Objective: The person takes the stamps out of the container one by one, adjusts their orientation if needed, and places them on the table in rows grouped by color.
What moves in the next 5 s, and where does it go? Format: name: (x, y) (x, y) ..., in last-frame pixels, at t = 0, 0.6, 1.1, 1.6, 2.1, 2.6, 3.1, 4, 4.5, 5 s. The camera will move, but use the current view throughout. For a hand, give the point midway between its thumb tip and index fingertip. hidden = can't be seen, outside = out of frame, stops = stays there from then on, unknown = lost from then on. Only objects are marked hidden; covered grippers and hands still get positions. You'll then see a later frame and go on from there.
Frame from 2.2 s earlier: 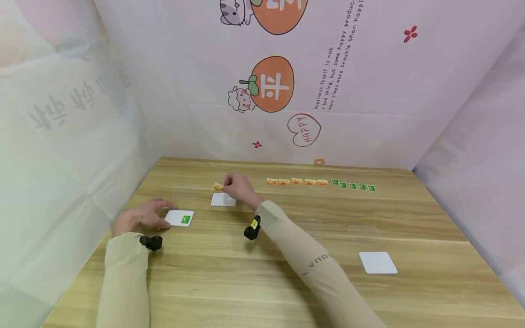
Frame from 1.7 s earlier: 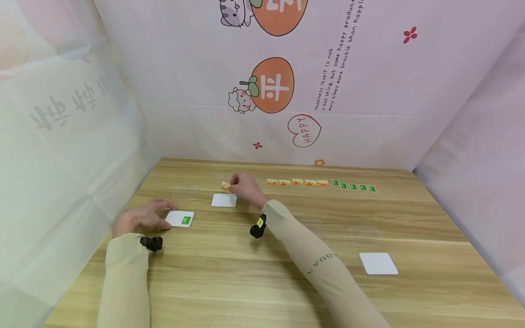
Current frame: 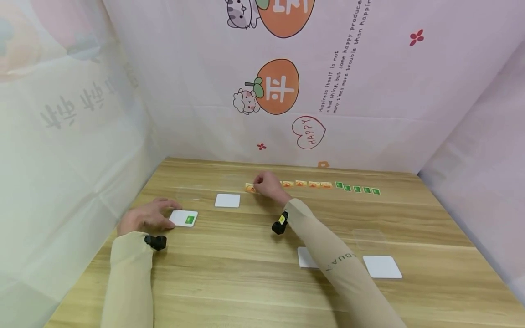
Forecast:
orange-yellow stamp: (249, 188) (255, 185) (259, 182) (261, 180) stops
right hand: (259, 186) (265, 183) (269, 181) (271, 180) (273, 181) (273, 180) (273, 180) (268, 179) (259, 181) (251, 185)

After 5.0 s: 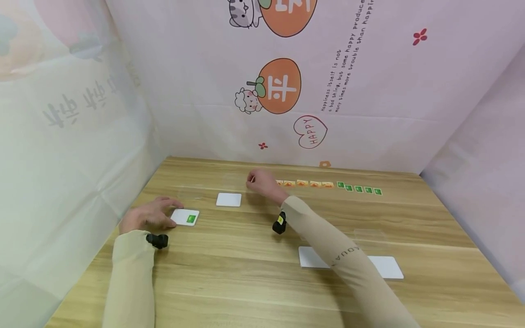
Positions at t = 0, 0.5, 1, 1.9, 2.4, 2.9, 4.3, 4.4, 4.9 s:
right hand: (253, 184) (244, 188) (238, 191) (222, 199) (215, 203) (210, 207) (199, 215) stops

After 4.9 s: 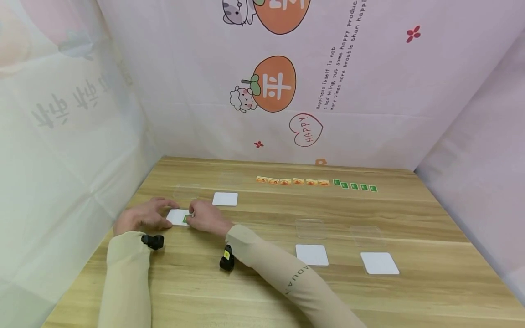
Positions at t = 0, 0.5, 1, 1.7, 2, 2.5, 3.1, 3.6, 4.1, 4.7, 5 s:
green stamp: (186, 219) (185, 219) (185, 220) (185, 220) (185, 219) (189, 216) (202, 209) (213, 203) (222, 199) (235, 193) (240, 192)
right hand: (193, 217) (194, 220) (193, 220) (194, 218) (194, 217) (196, 215) (210, 208) (220, 202) (229, 198) (242, 191) (247, 190)

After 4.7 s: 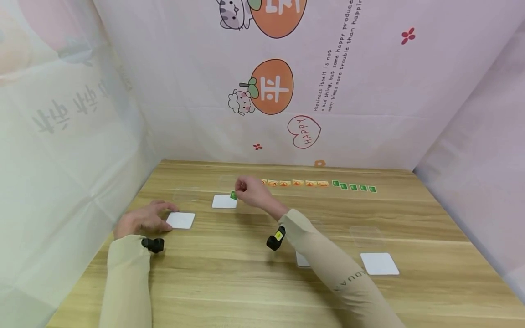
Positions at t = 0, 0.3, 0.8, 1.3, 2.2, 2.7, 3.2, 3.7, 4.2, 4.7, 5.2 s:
green stamp: (234, 195) (239, 194) (247, 193) (258, 192) (278, 192) (290, 190) (302, 188) (313, 186) (323, 184) (334, 183) (342, 183)
right hand: (241, 193) (246, 192) (254, 192) (265, 189) (283, 187) (295, 184) (308, 181) (319, 180) (330, 179) (341, 178) (348, 178)

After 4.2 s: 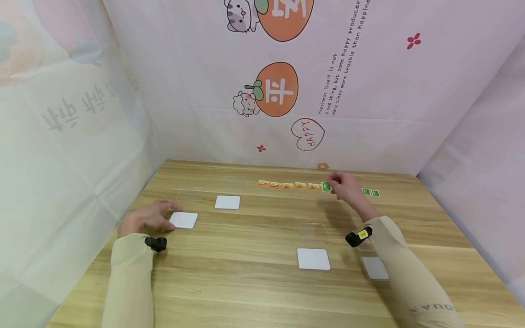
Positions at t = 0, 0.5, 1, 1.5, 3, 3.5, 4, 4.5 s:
green stamp: (326, 187) (337, 186) (345, 186) (351, 186) (372, 190) (377, 190) (382, 191) (386, 193)
right hand: (333, 181) (344, 181) (351, 181) (358, 181) (381, 186) (386, 186) (391, 188) (394, 190)

